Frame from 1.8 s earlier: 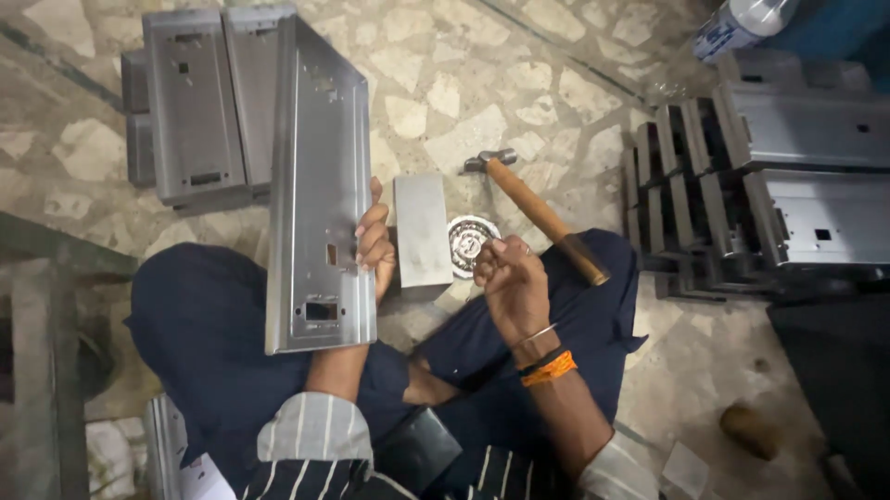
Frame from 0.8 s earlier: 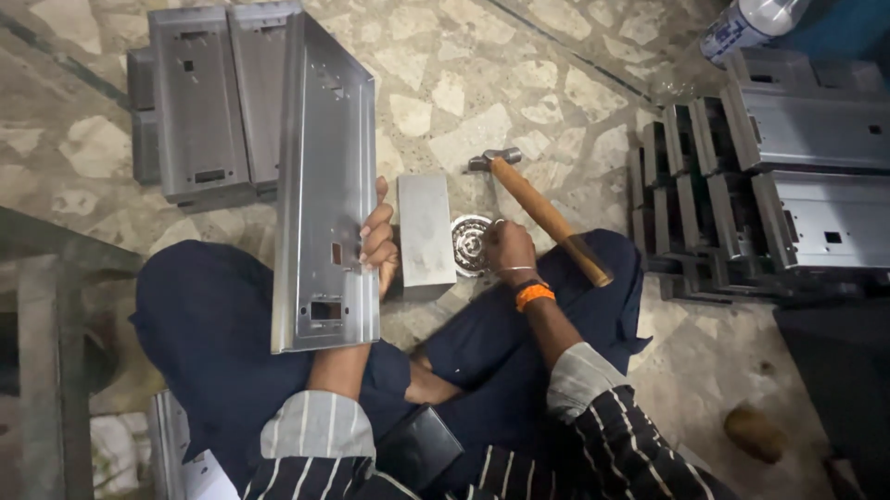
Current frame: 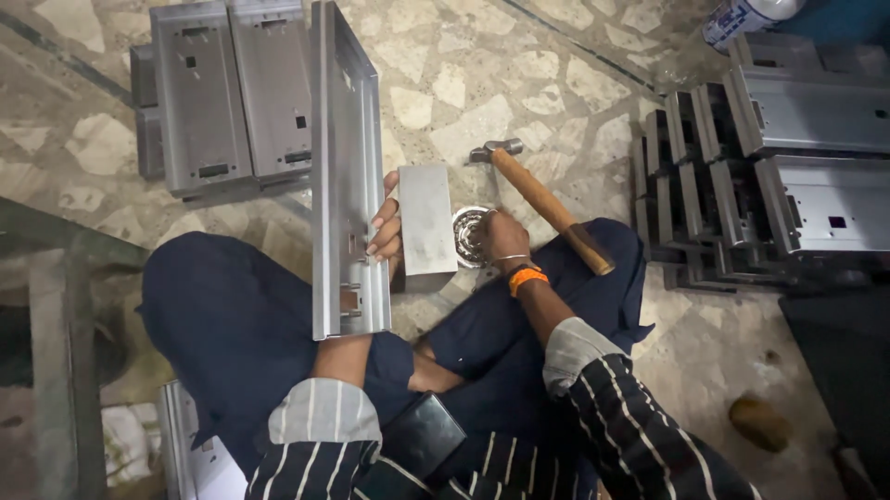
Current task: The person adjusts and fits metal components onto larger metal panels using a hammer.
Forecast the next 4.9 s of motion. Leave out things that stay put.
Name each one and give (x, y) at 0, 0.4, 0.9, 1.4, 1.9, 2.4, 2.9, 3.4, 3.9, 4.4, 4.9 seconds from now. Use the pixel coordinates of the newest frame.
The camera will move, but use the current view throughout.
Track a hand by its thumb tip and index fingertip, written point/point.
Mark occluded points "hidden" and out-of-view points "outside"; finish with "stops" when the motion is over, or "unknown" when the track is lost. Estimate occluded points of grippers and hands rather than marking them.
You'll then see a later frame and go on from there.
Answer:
long silver metal panel with cutouts: (348, 174) (351, 174) (348, 172) (343, 170) (350, 173) (399, 164) (413, 172) (416, 178) stops
left hand: (350, 204)/(396, 174) (359, 202)/(397, 175) (353, 201)/(398, 172) (357, 197)/(393, 169) (352, 208)/(396, 173) (353, 181)/(370, 172) (381, 183)/(370, 167) (394, 187)/(375, 163) stops
right hand: (477, 233)/(485, 230) (471, 237)/(483, 236) (471, 241)/(484, 238) (477, 207)/(480, 205) (439, 222)/(437, 193) (469, 219)/(453, 212) (465, 226)/(460, 211) stops

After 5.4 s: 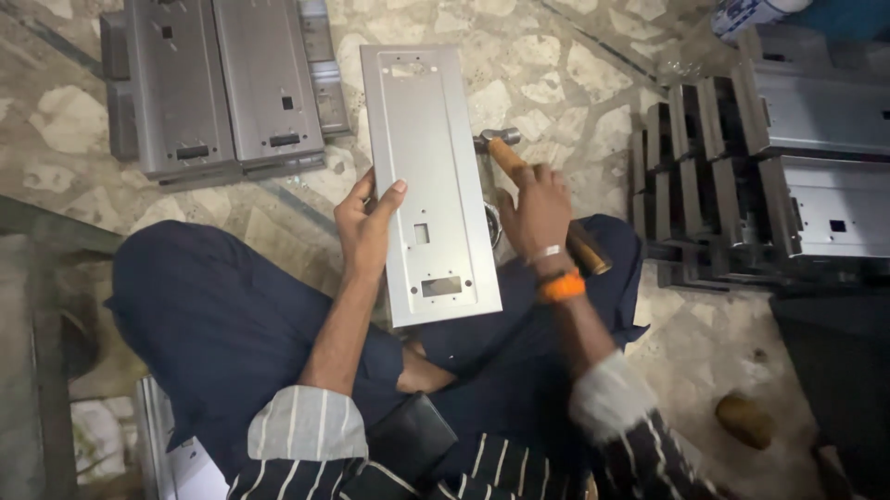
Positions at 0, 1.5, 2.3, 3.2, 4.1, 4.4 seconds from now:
long silver metal panel with cutouts: (428, 183) (427, 175) (435, 189) (437, 188) (436, 139) (350, 65)
hammer with wooden handle: (540, 197) (489, 255) (546, 215) (533, 196) (537, 204) (539, 207)
left hand: (401, 186)/(387, 162) (403, 179)/(394, 163) (403, 183)/(398, 167) (400, 182)/(394, 166) (387, 154)/(401, 145) (313, 143)/(393, 131)
right hand: (503, 189)/(511, 179) (500, 270)/(518, 234) (512, 227)/(537, 223) (528, 200)/(519, 165) (457, 127)/(456, 106) (471, 99)/(466, 5)

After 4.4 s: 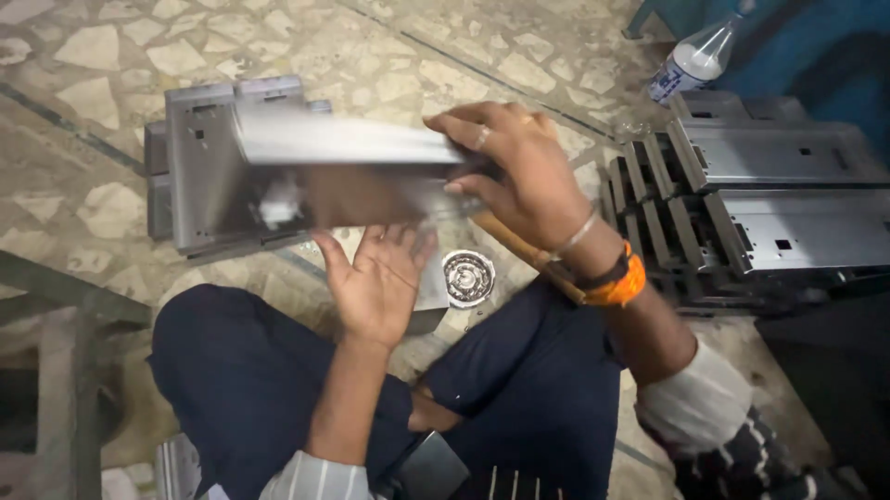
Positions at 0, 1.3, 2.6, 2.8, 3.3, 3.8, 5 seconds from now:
long silver metal panel with cutouts: (348, 169) (355, 204) (343, 261) (341, 252) (342, 251) (346, 245) (335, 260)
left hand: (317, 231)/(387, 216) (341, 252)/(378, 239) (340, 277)/(392, 272) (337, 277)/(390, 272) (342, 277)/(392, 273) (347, 276)/(396, 271) (339, 281)/(388, 275)
right hand: (452, 188)/(441, 119) (460, 260)/(446, 254) (456, 311)/(462, 280) (464, 304)/(471, 284) (467, 310)/(470, 283) (465, 302)/(466, 293) (488, 311)/(481, 306)

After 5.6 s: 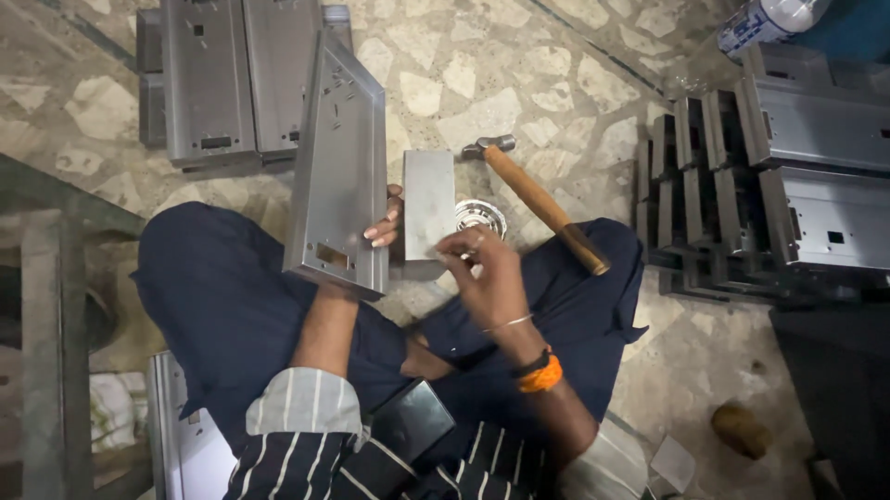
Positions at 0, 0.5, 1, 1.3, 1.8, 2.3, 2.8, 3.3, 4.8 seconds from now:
long silver metal panel with cutouts: (341, 169) (341, 168) (346, 162) (348, 161) (349, 162) (354, 148) (417, 124) (425, 128) (424, 130)
left hand: (350, 190)/(395, 193) (351, 190)/(394, 191) (352, 190)/(397, 189) (355, 187)/(399, 188) (354, 186)/(400, 187) (350, 182)/(398, 182) (399, 138)/(387, 131) (414, 156)/(401, 137) (415, 160)/(400, 133)
right hand: (443, 258)/(443, 249) (434, 256)/(435, 231) (466, 252)/(490, 230) (450, 253)/(459, 226) (448, 254)/(460, 226) (460, 247)/(472, 222) (484, 256)/(479, 242) (460, 269)/(467, 247) (461, 271)/(468, 249)

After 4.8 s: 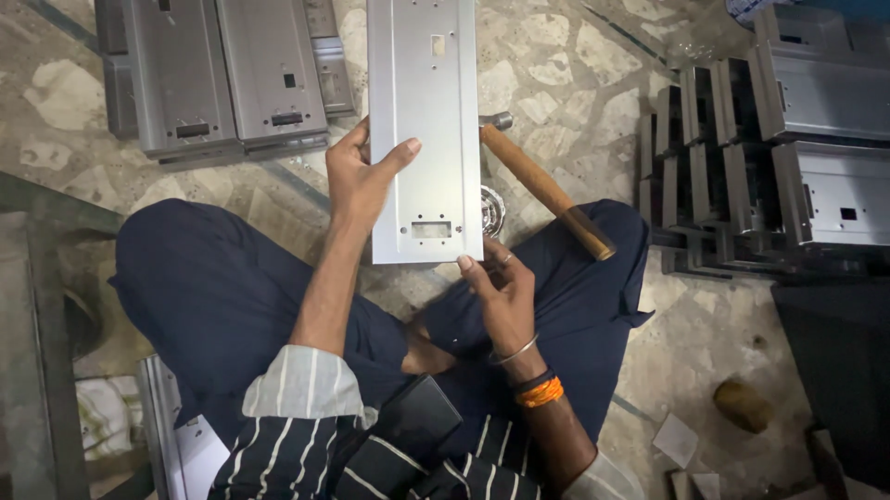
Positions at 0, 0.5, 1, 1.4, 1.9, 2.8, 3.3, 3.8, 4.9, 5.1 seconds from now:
hammer with wooden handle: (538, 182) (538, 182) (553, 182) (559, 262) (585, 316) (549, 272) (528, 271) (495, 283) (542, 181) (545, 184)
left hand: (415, 145)/(400, 117) (421, 145)/(408, 119) (420, 139)/(408, 118) (416, 136)/(405, 120) (416, 137)/(404, 126) (424, 136)/(410, 127) (425, 138)/(412, 131) (424, 137)/(413, 127) (417, 143)/(403, 131) (417, 144)/(402, 128)
right hand: (464, 261)/(471, 238) (513, 208)/(521, 194) (531, 177)/(543, 165) (524, 251)/(539, 239) (533, 312)/(549, 297) (523, 284)/(536, 271) (505, 288)/(527, 288) (489, 299)/(515, 291) (537, 197)/(544, 175) (502, 183)/(505, 188)

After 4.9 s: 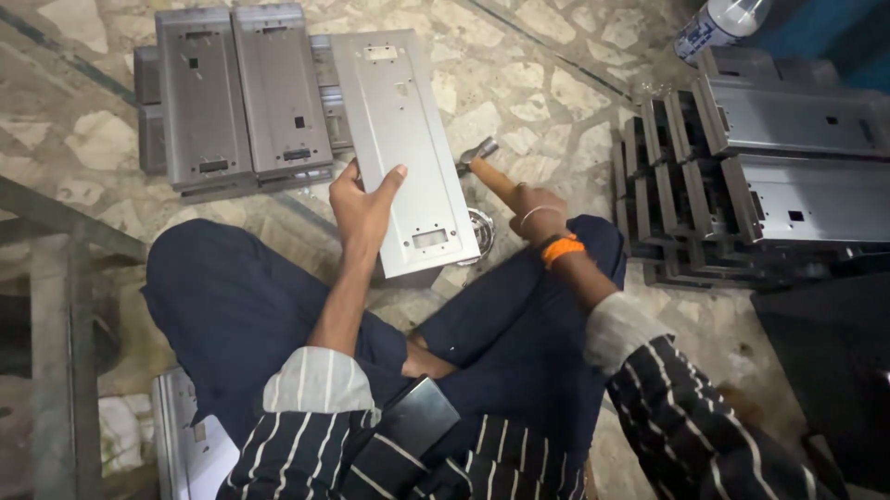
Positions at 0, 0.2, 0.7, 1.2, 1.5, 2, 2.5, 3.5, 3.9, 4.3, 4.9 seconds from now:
long silver metal panel with cutouts: (403, 153) (405, 154) (321, 135) (336, 149) (344, 134) (347, 141) (342, 142) (332, 157) stops
left hand: (402, 170)/(389, 162) (402, 171)/(388, 159) (335, 175)/(374, 159) (339, 183)/(391, 162) stops
right hand: (516, 215)/(520, 195) (482, 203)/(485, 208) (471, 191)/(473, 195) (459, 241)/(468, 210) (465, 245)/(476, 210) (470, 228)/(468, 222) (474, 212)/(471, 217) (427, 265)/(424, 243) (457, 261)/(460, 254) (443, 261)/(441, 234) (443, 256)/(447, 231)

